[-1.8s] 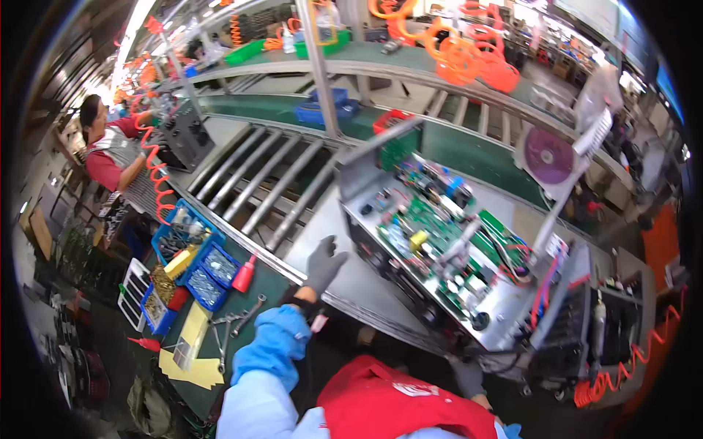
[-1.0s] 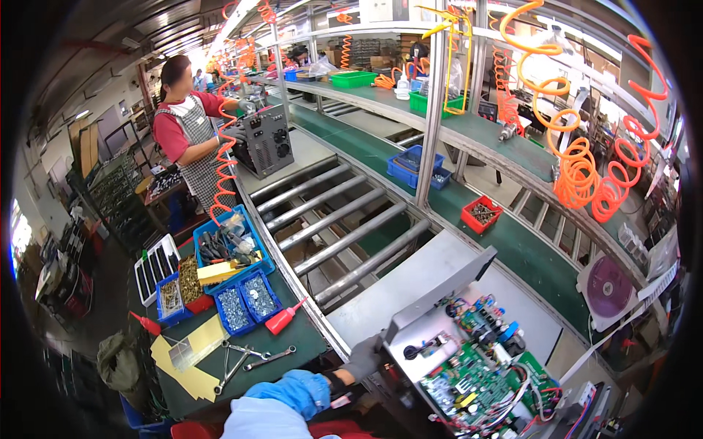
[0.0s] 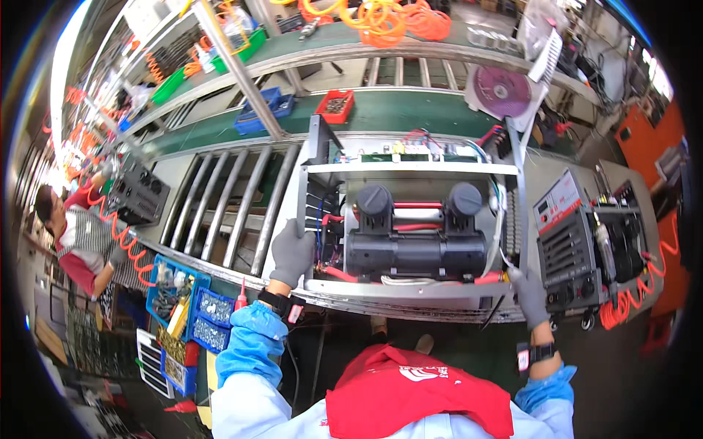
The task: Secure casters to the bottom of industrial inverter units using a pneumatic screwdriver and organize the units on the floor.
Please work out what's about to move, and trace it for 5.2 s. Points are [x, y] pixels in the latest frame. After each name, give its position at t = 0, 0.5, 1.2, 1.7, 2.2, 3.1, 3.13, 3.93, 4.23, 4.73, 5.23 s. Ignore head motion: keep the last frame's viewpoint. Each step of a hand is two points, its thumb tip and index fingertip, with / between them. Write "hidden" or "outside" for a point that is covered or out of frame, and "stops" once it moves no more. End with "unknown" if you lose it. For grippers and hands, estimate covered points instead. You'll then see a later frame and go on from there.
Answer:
gray open inverter unit: [415, 219] [419, 215] [419, 218] [415, 232] [414, 231] [416, 232] [416, 232] [424, 246] [419, 249] [401, 274] [401, 274]
left hand: [310, 232]/[301, 233] [327, 233]/[304, 238] [324, 250]/[305, 194] [345, 248]/[339, 246] [341, 252]/[337, 248] [318, 242]/[327, 239] [318, 242]/[330, 236] [315, 251]/[317, 250] [296, 276]/[307, 275] outside outside
right hand: [514, 270]/[512, 276] [518, 270]/[515, 280] [520, 275]/[517, 278] [521, 269]/[515, 280] [521, 269]/[517, 279] [521, 269]/[516, 280] [522, 269]/[516, 281] [513, 285]/[515, 299] [523, 291]/[520, 298] [529, 269]/[525, 286] [441, 331]/[446, 309]

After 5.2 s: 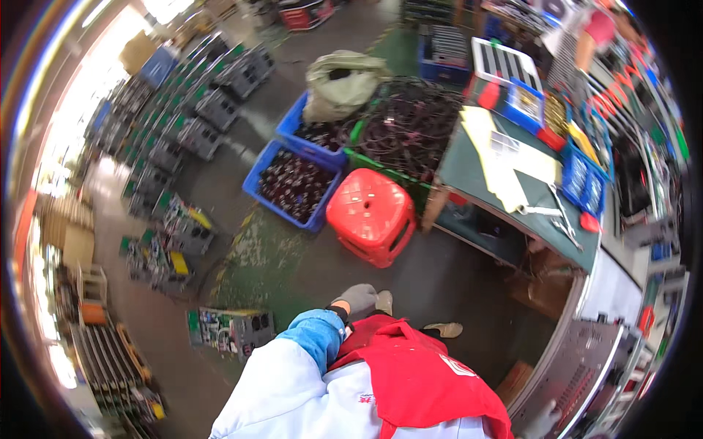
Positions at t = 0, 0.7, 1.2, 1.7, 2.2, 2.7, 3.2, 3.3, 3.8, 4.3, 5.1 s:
red plastic stool: [371, 215] [371, 215] [363, 213] [363, 212] [359, 204] stops
pair of black swivel casters: hidden hidden hidden hidden hidden hidden hidden hidden hidden [290, 199] [260, 232]
black caster with mounting plate: hidden hidden hidden hidden hidden hidden hidden hidden [333, 142] [319, 165] [302, 224]
black caster with mounting plate: hidden hidden hidden hidden hidden hidden hidden hidden hidden [320, 157] [299, 206]
left hand: [375, 299]/[373, 296] [328, 388]/[325, 388] [239, 310]/[243, 312] [228, 259]/[233, 261] [246, 216]/[250, 221] [268, 207]/[271, 210] [279, 197]/[282, 201] [282, 195]/[285, 199] [302, 182]/[299, 188] [295, 189]/[291, 186] [261, 215]/[256, 220]
right hand: [547, 407]/[559, 411] [399, 231]/[406, 229] [321, 233]/[331, 234] [321, 177]/[334, 179] [312, 137]/[323, 134] [317, 146]/[326, 137] [324, 146]/[325, 140] [322, 147]/[322, 140] [317, 139]/[324, 140] [312, 153]/[315, 156] [299, 201]/[298, 205]

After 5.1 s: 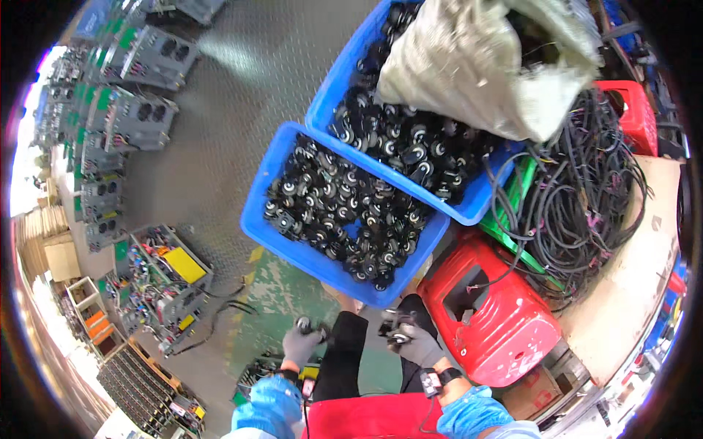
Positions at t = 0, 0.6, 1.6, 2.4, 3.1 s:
pair of black swivel casters: [311, 328] [312, 377] [595, 418] [637, 359] [637, 359]
black caster with mounting plate: [395, 333] [465, 434] outside [634, 364] [632, 367]
black caster with mounting plate: [395, 318] hidden hidden [642, 350] [648, 342]
left hand: [321, 333]/[311, 335] [322, 391]/[306, 382] [585, 422]/[590, 414] [641, 355]/[647, 341] [668, 281]/[676, 266]
right hand: [403, 325]/[393, 317] [466, 426]/[464, 424] outside [630, 368]/[630, 359] [579, 421]/[576, 417]

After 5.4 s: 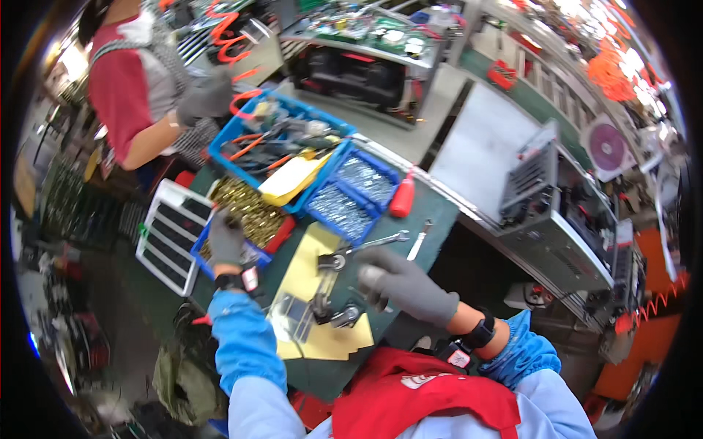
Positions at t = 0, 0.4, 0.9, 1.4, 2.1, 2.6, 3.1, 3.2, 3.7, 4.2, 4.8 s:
black caster with mounting plate: [373, 282] [373, 282] [373, 282] [373, 282] [373, 282] [373, 282] [373, 282] [373, 282] [373, 282] [366, 277] [548, 285]
pneumatic screwdriver: hidden [645, 275] [649, 290] [645, 281] [614, 345] [597, 362] [585, 369] [580, 368] [566, 367] [565, 363] [596, 363]
handful of brass screws: [231, 222] hidden hidden hidden [558, 293] [536, 303] hidden hidden hidden hidden hidden
left hand: [236, 217]/[233, 208] [240, 225]/[239, 209] [452, 245]/[456, 246] [551, 287]/[547, 282] [560, 280]/[561, 289] [541, 292]/[539, 297] [516, 301]/[514, 300] [511, 301]/[507, 300] [473, 304]/[471, 291] [348, 279]/[361, 271] [546, 277]/[541, 285]
right hand: [367, 274]/[358, 266] [510, 312]/[504, 313] [627, 300]/[628, 302] [629, 283]/[629, 281] [563, 362]/[560, 333] [547, 371]/[546, 340] [552, 362]/[531, 342] [548, 361]/[528, 339] [542, 354]/[519, 338] [540, 358]/[523, 338] [548, 367]/[546, 346]

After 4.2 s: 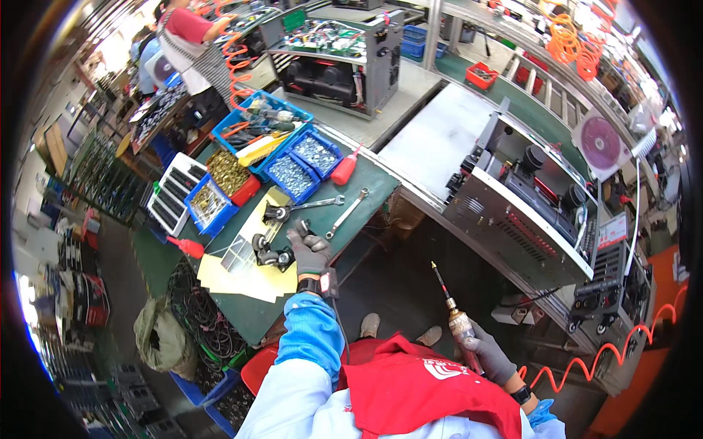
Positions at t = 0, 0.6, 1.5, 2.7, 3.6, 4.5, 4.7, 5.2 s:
black caster with mounting plate: [302, 229] [478, 252] [563, 291] [569, 285] stops
pneumatic screwdriver: [462, 329] [540, 358] [573, 357] [579, 343] [575, 354] [561, 373] [563, 372] [573, 373]
left hand: [288, 230]/[300, 225] [471, 240]/[467, 251] [558, 303]/[555, 295] [567, 290]/[562, 286] [552, 282]/[552, 280] [532, 286]/[534, 299] [536, 287]/[533, 301] [543, 288]/[534, 298]
right hand: [467, 342]/[457, 321] [486, 363]/[491, 340] [529, 357]/[534, 337] [542, 339]/[539, 325] [534, 349]/[538, 333] [507, 378]/[515, 352] [508, 378]/[517, 352] [529, 373]/[514, 354]

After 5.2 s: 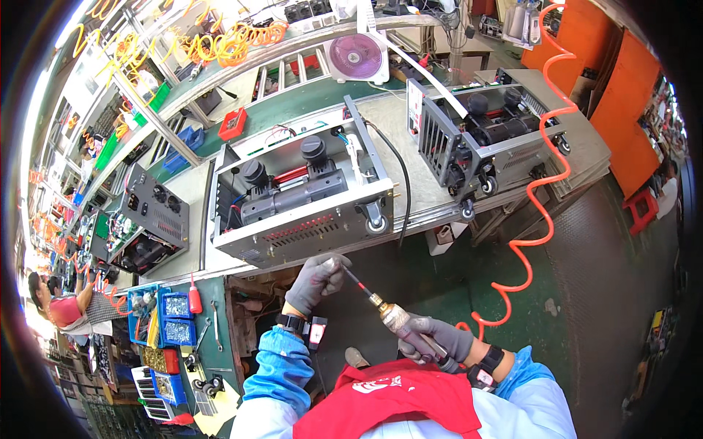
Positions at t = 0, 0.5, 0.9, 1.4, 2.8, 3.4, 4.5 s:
pneumatic screwdriver: [400, 323] [389, 316] [387, 319] [384, 285] [385, 303] [355, 341] [305, 354]
handful of brass screws: hidden hidden hidden hidden [326, 286] [288, 302] hidden
left hand: [337, 257]/[348, 267] [332, 256]/[342, 266] [332, 251]/[345, 257] [370, 270]/[380, 279] [323, 275]/[334, 264] [276, 290]/[292, 296] [234, 324]/[250, 324]
right hand: [407, 328]/[388, 319] [387, 339]/[393, 302] [387, 329]/[377, 310] [373, 298]/[389, 272] [379, 320]/[386, 290] [355, 364]/[356, 325] [306, 355]/[306, 354]

